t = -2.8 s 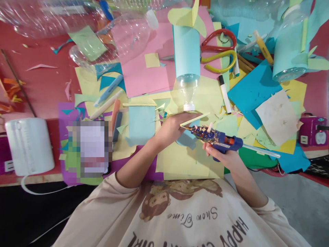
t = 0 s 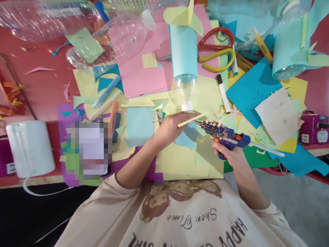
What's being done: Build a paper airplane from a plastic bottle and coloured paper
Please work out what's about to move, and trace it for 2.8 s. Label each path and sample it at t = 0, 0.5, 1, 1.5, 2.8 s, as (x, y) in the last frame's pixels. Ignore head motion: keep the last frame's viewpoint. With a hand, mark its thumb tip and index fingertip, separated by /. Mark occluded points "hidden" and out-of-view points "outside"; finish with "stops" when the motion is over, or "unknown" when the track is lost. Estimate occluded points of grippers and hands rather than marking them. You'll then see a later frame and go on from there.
dark blue hot glue gun: (226, 135) (228, 134) (230, 134) (233, 133) (237, 131)
right hand: (213, 143)/(215, 150) (215, 142)/(218, 148) (216, 141)/(220, 145) (219, 140)/(222, 147) (222, 137)/(226, 146)

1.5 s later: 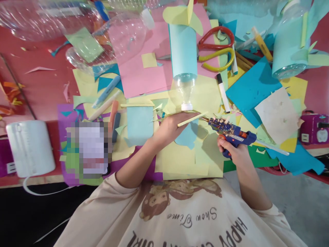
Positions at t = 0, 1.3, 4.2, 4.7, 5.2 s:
dark blue hot glue gun: (233, 132) (237, 131) (271, 119) stops
light blue paper wing with yellow edge: (188, 132) (188, 132) hidden (145, 137) (155, 129)
plastic bottle airplane body with blue wrap and yellow tail: (184, 57) (184, 57) (184, 59) (197, 110) (199, 116)
right hand: (218, 140)/(222, 147) (222, 137)/(226, 145) (188, 111)/(187, 108) (203, 153)/(194, 143) (209, 125)/(204, 118)

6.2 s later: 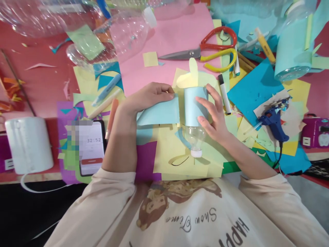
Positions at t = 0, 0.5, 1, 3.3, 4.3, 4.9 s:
light blue paper wing with yellow edge: (159, 113) (162, 113) (163, 114) (152, 103) (155, 108) (155, 108)
left hand: (174, 97)/(173, 101) (178, 97)/(175, 101) (178, 98)/(176, 101) (180, 125)/(176, 111) (178, 125)/(172, 104) (179, 125)/(171, 102)

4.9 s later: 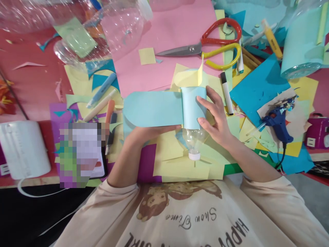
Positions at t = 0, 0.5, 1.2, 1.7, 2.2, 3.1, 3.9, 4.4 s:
light blue paper wing with yellow edge: (153, 109) (154, 109) (153, 109) (153, 109) (151, 104) (147, 89) (128, 76) (132, 81)
light blue paper wing with yellow edge: (141, 140) (141, 140) (141, 140) (141, 140) (141, 140) (102, 111) (133, 141) (159, 138)
plastic bottle airplane body with blue wrap and yellow tail: (194, 113) (194, 113) (194, 113) (194, 113) (193, 109) (192, 98) (179, 88) (179, 88)
right hand: (199, 120)/(196, 99) (199, 120)/(196, 99) (198, 120)/(196, 99) (198, 120)/(197, 99) (215, 108)/(204, 95) (193, 129)/(186, 118) (191, 133)/(180, 122) (184, 144)/(184, 133)

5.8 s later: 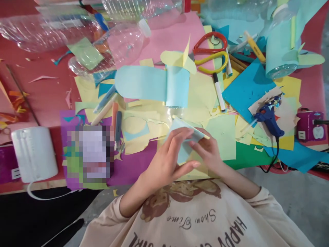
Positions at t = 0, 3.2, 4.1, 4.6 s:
dark blue hot glue gun: (268, 117) (258, 133) (211, 141) (211, 140)
light blue paper wing with yellow edge: (185, 139) (180, 128) (183, 130) (183, 130)
left hand: (197, 161)/(196, 133) (175, 119)/(184, 114) (168, 127)/(188, 114) (169, 127)/(188, 114)
right hand: (189, 143)/(187, 134) (239, 139)/(233, 136) (203, 150)/(204, 151) (201, 150)/(204, 150)

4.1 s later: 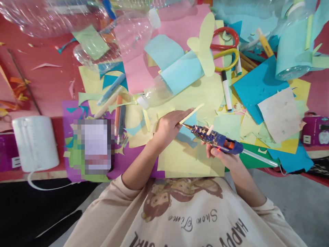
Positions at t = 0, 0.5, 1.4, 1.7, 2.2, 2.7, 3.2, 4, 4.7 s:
dark blue hot glue gun: (218, 140) (217, 139) (219, 136) (220, 135) (222, 134) (224, 133) (226, 131) (230, 128) (233, 128)
left hand: (173, 124)/(193, 112) (173, 124)/(194, 111) (186, 118)/(194, 111) (183, 119)/(194, 111) (184, 118)/(193, 111) (186, 118)/(194, 111) stops
right hand: (209, 149)/(209, 150) (206, 148)/(208, 149) (210, 144)/(210, 148) (210, 143)/(210, 148) (211, 141)/(210, 147) (213, 139)/(212, 146) (216, 137)/(216, 143) (219, 135)/(218, 139) (222, 134)/(224, 142)

